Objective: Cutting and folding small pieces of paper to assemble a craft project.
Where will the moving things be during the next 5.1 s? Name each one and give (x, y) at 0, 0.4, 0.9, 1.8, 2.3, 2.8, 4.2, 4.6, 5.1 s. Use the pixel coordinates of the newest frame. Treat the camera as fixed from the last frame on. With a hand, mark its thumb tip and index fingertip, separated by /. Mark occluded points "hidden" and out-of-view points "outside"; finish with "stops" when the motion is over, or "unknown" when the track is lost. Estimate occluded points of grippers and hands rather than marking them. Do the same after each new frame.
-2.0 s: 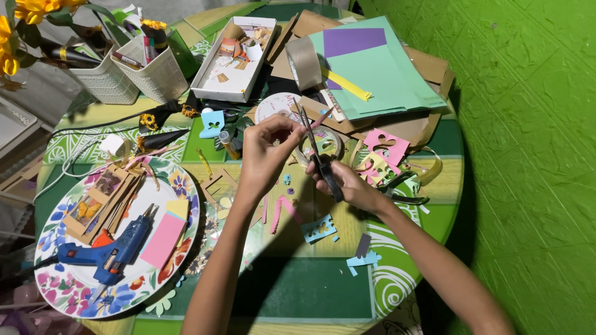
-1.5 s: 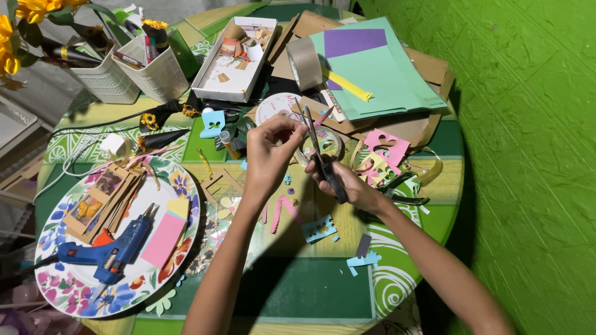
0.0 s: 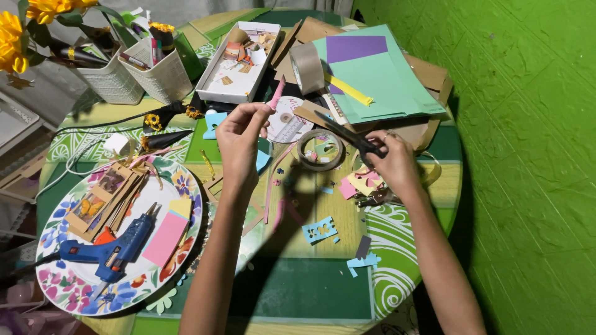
black-handled scissors: (354, 139) (354, 147) (364, 147) stops
narrow pink paper strip: (277, 96) (301, 118) (295, 140) (313, 157) (308, 170) (308, 172) (305, 182) stops
left hand: (269, 107)/(271, 107) (293, 130)/(296, 130) (290, 158)/(292, 157) (315, 172)/(307, 155) (309, 168)/(311, 167) (311, 172)/(312, 170) (305, 169)/(311, 170) (301, 169)/(305, 169) (307, 171)/(308, 172)
right hand: (366, 161)/(364, 141) (354, 154)/(352, 148) (316, 135)/(304, 128) (322, 151)/(319, 146) (316, 162)/(310, 162) (314, 171)/(311, 168) (308, 168)/(305, 170) stops

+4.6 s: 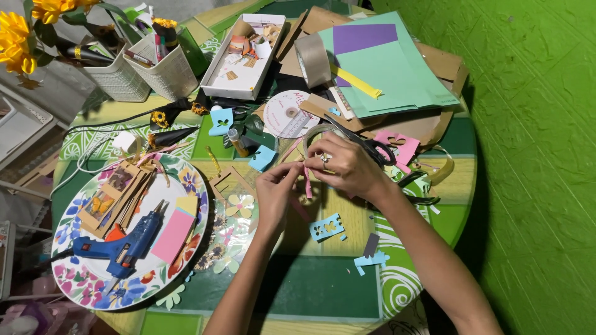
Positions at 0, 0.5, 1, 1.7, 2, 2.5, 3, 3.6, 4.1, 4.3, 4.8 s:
narrow pink paper strip: (307, 180) (305, 177) (307, 175) (304, 176) (305, 176) (308, 167) (309, 167) (307, 169) (303, 176) (301, 175) (305, 166)

